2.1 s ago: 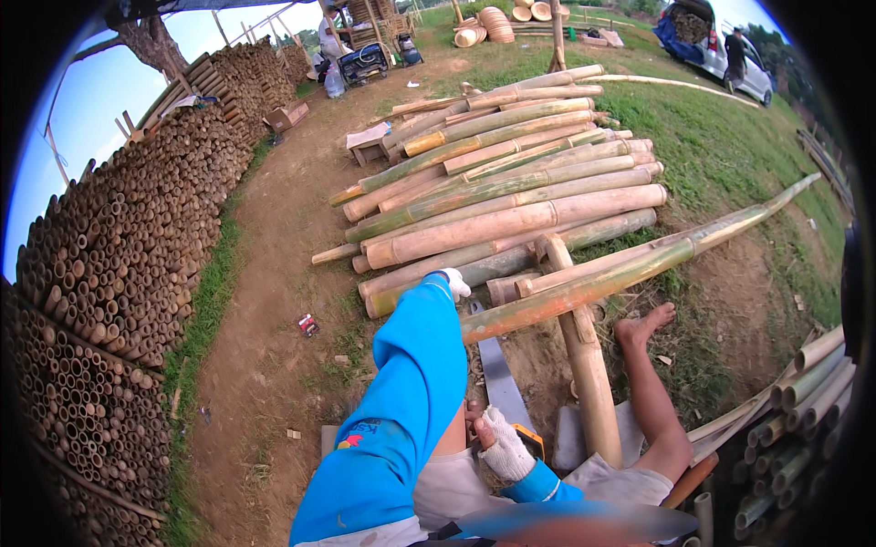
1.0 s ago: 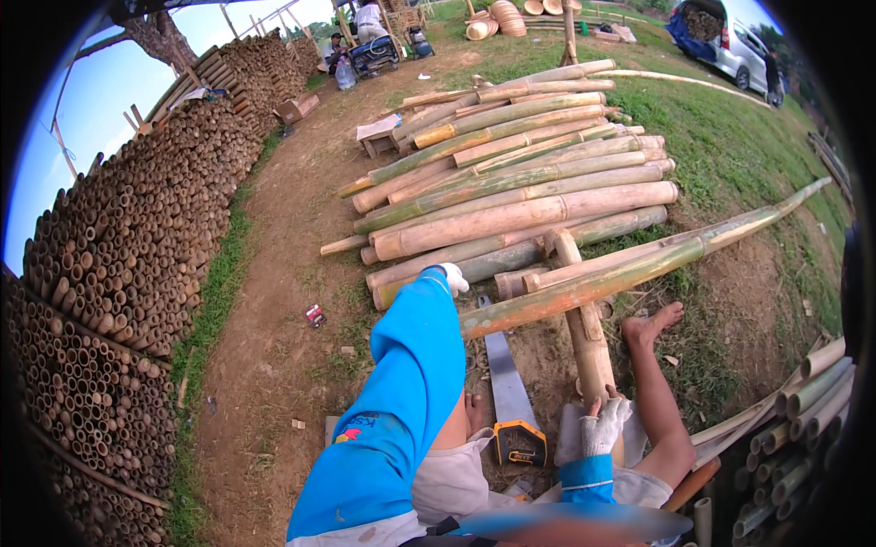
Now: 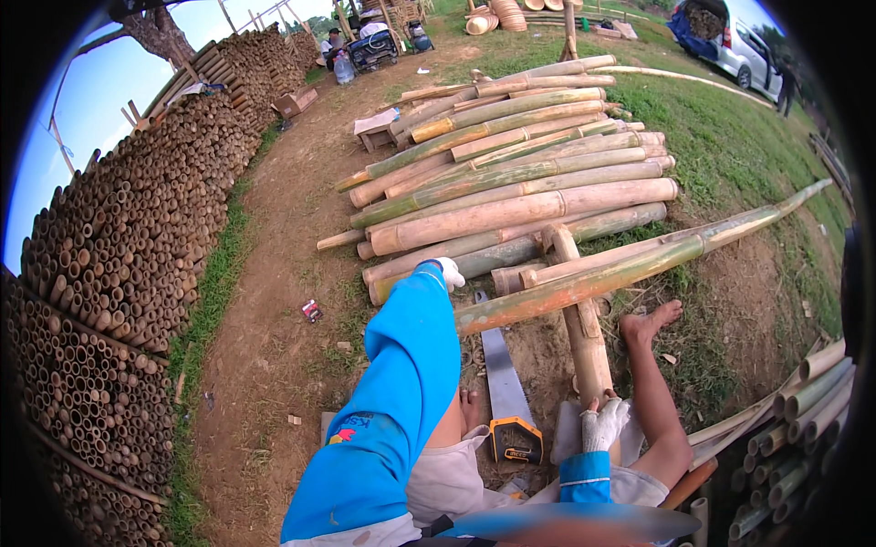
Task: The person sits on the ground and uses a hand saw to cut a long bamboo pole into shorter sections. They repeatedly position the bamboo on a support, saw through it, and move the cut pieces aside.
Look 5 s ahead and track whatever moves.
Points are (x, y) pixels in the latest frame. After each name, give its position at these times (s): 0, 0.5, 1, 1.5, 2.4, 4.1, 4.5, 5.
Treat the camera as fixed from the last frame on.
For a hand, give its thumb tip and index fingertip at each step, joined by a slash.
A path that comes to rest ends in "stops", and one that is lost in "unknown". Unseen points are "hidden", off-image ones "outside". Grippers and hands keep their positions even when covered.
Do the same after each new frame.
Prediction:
left hand: (463, 286)/(456, 276) (457, 285)/(447, 270) (461, 283)/(453, 267) (473, 289)/(466, 275) (491, 284)/(483, 285) (469, 283)/(463, 280) (465, 282)/(459, 277) (464, 282)/(459, 270)
right hand: (596, 403)/(610, 393) (584, 403)/(601, 395) (583, 402)/(601, 393) (582, 404)/(600, 393) (614, 362)/(618, 367) (615, 362)/(620, 360) unknown

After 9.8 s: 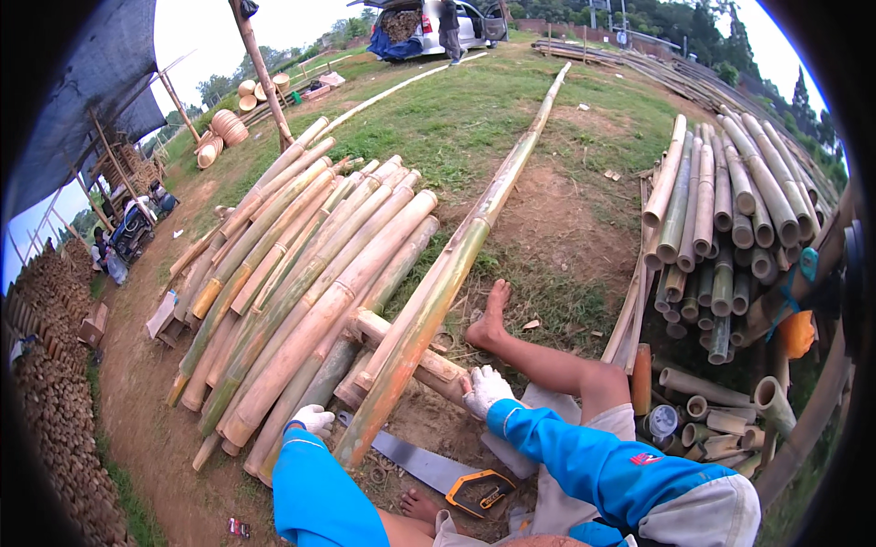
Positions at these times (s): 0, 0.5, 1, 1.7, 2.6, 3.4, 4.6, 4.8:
left hand: (333, 417)/(321, 409) (322, 428)/(308, 421) (324, 425)/(310, 417) (327, 423)/(317, 420) (323, 423)/(309, 416) (264, 394)/(221, 389) (339, 412)/(328, 405) (339, 407)/(327, 399)
right hand: (463, 381)/(474, 375) (463, 381)/(473, 377) (462, 380)/(473, 377) (466, 375)/(475, 372) (465, 378)/(472, 371) (463, 378)/(474, 375) (463, 381)/(473, 374) (446, 427)/(447, 409)

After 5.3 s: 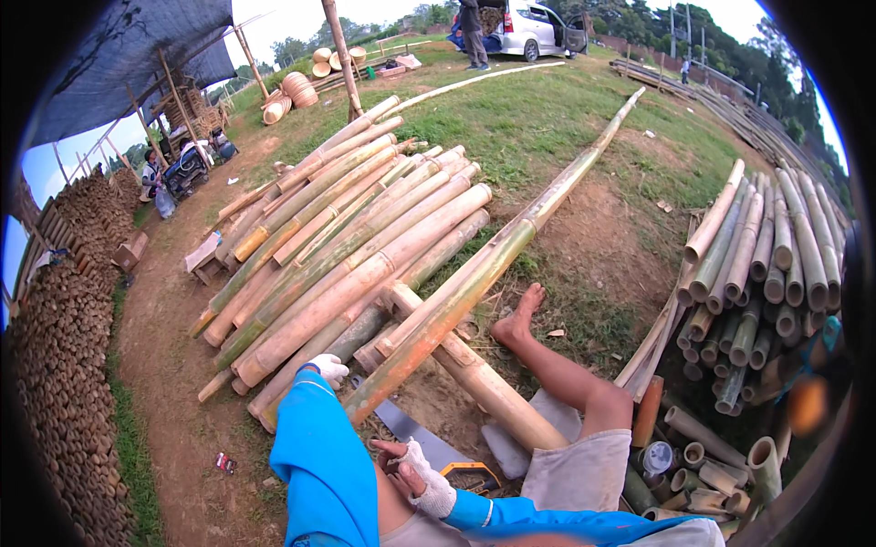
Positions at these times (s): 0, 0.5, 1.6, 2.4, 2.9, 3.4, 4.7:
right hand: (400, 465)/(376, 443) (412, 484)/(391, 456) (417, 493)/(395, 467) (411, 490)/(389, 467) (412, 490)/(393, 464) (456, 425)/(445, 407) (476, 383)/(486, 365)

